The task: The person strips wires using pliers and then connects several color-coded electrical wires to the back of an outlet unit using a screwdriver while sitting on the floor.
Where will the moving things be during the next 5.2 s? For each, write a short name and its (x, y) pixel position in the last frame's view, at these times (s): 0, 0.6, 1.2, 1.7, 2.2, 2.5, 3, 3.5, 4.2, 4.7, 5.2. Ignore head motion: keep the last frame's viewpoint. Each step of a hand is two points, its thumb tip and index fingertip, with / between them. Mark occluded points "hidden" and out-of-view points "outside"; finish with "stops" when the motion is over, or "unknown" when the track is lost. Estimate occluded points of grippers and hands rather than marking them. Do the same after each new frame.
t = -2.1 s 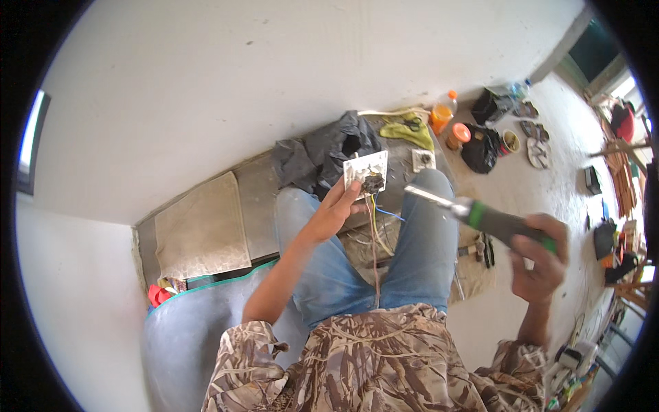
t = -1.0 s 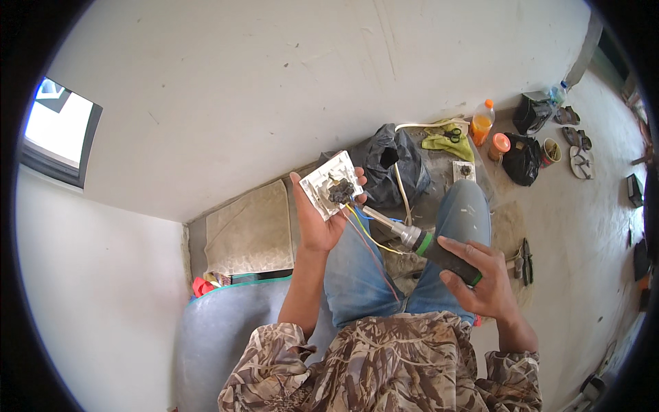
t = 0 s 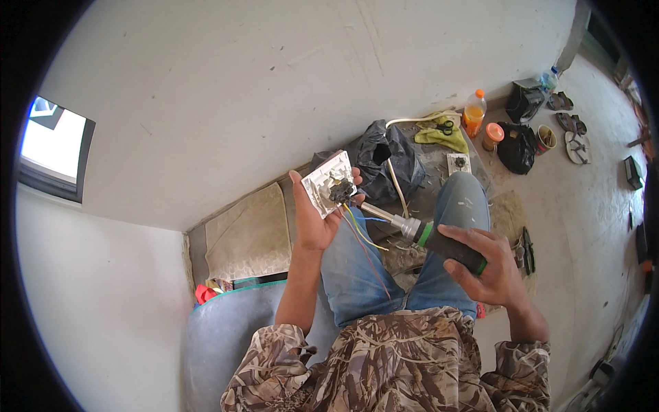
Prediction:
white outlet with colored wires: (331, 184) (335, 185) (338, 183) (337, 181) (341, 182) (345, 186) (345, 184) (265, 169) (318, 187) (406, 290) (378, 244)
green and black screwdriver: (424, 234) (423, 231) (432, 229) (432, 228) (429, 223) (424, 229) (425, 225) (496, 268) (493, 274) stops
left hand: (287, 173)/(339, 158) (306, 165)/(343, 154) (307, 158)/(350, 151) (306, 156)/(348, 150) (313, 160)/(349, 154) (324, 161)/(356, 160) (320, 160)/(355, 158) (232, 167)/(260, 139) (273, 177)/(303, 159) (390, 257)/(383, 266) (348, 204)/(348, 186)
right hand: (453, 266)/(447, 228) (449, 263)/(448, 228) (460, 261)/(458, 227) (456, 260)/(458, 225) (454, 251)/(444, 219) (449, 258)/(432, 235) (453, 251)/(437, 224) (494, 281)/(500, 266) (426, 236)/(430, 237) (436, 254)/(437, 249) (516, 259)/(527, 247)

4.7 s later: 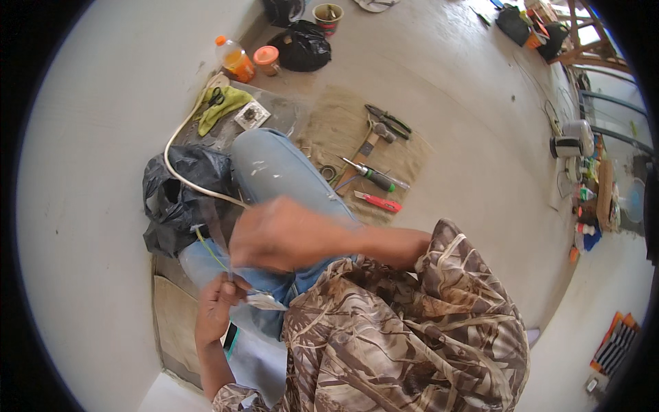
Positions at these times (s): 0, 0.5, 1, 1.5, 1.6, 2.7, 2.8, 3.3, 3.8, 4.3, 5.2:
white outlet with colored wires: (266, 302) (215, 283) (218, 324) (214, 310) (221, 318) (231, 320) (230, 319) (221, 285) (247, 291) (248, 290) (247, 307)
black and green pliers: (388, 121) (383, 117) (391, 104) (231, 220) (227, 224) (227, 214) (229, 215) (240, 213) (251, 215) (252, 217) (249, 212)
left hand: (229, 286)/(242, 288) (163, 286)/(157, 265) (157, 281)/(156, 259) (172, 276)/(177, 254) (174, 279)/(180, 256) (185, 274)/(183, 245) (187, 272)/(184, 245) (187, 255)/(197, 250) (201, 252)/(215, 253) (200, 247)/(209, 250) (197, 256)/(200, 246)
right hand: (248, 259)/(243, 254) (386, 133)/(388, 115) (401, 111)/(396, 115) (250, 245)/(249, 233) (244, 249)/(239, 235) (239, 240)/(239, 211) (240, 238)/(239, 211) (253, 230)/(249, 213) (264, 233)/(259, 217) (264, 232)/(263, 216) (265, 230)/(261, 211)

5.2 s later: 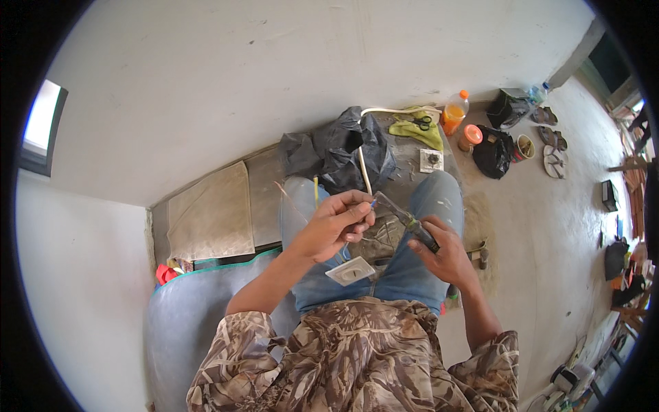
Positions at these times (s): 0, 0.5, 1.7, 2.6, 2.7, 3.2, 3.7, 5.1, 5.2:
white outlet with colored wires: (350, 272) (363, 236) (336, 264) (346, 315) (351, 315) (358, 302) (359, 262) (384, 230) (387, 232)
black and green pliers: (409, 220) (423, 222) (441, 195) (424, 206) (424, 205) (430, 203) (425, 198) (410, 178) (412, 178)
left hand: (365, 204)/(370, 203) (320, 181)/(316, 165) (384, 199)/(389, 206) (390, 198)/(401, 212) (390, 198)/(403, 213) (407, 197)/(410, 200) (406, 197)/(405, 198) (424, 189)/(393, 188) (427, 188)/(396, 187)
right hand: (413, 243)/(419, 229) (421, 242)/(429, 233) (422, 223)/(432, 205) (414, 223)/(415, 207) (414, 222)/(416, 205) (421, 214)/(429, 205) (417, 216)/(424, 198) (412, 192)/(423, 195) (413, 192)/(423, 195)

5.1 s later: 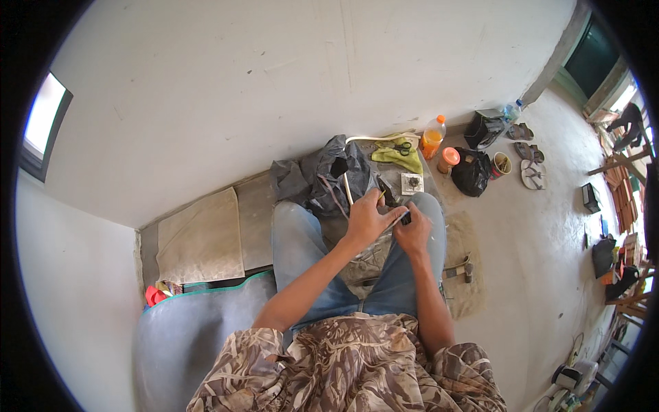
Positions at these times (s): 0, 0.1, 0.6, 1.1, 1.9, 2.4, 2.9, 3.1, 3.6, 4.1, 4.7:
white outlet with colored wires: (371, 247) (373, 249) hidden hidden (376, 248) (371, 257) (367, 266) (369, 264) (368, 263) (361, 275) (375, 246)
black and green pliers: (392, 199) (394, 199) (385, 201) (395, 194) (426, 200) (426, 250) (402, 242) (401, 244) (402, 243) (430, 203) (411, 170)
left hand: (406, 207)/(377, 208) (409, 207)/(380, 207) (398, 205)/(372, 209) (406, 202)/(384, 205) (395, 208)/(373, 221) (377, 229)/(382, 230) (369, 230)/(377, 233) (372, 233)/(379, 232) (377, 235)/(384, 232) (381, 240)/(390, 240) (367, 216)/(365, 210)
right hand: (395, 212)/(406, 215) (396, 212)/(405, 214) (388, 213)/(392, 213) (396, 207)/(399, 209) (418, 204)/(414, 204) (421, 267)/(418, 261) (399, 263)/(399, 249) (396, 264)/(397, 251) (391, 254)/(395, 250) (408, 222)/(409, 221) (386, 199)/(387, 193)

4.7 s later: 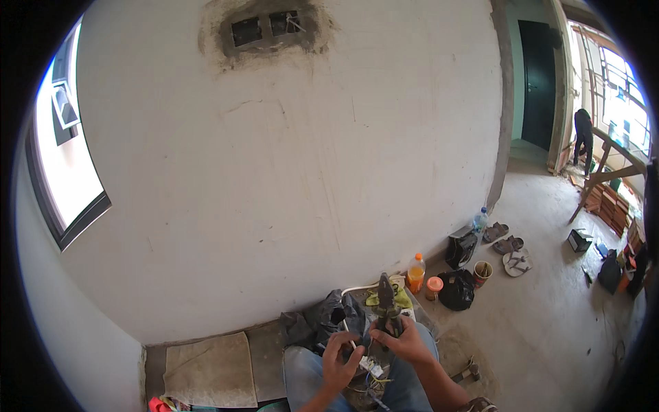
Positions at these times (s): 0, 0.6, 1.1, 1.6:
white outlet with colored wires: (371, 367) (353, 392) (349, 399) (327, 350)
black and green pliers: (388, 309) (396, 313) (391, 322) (413, 288)
left hand: (361, 346)/(359, 343) (353, 330)/(365, 324) (350, 330)/(366, 327) (312, 286)/(318, 279)
right hand: (372, 332)/(374, 328) (391, 326)/(394, 312) (387, 334)/(389, 319) (403, 298)/(400, 300)

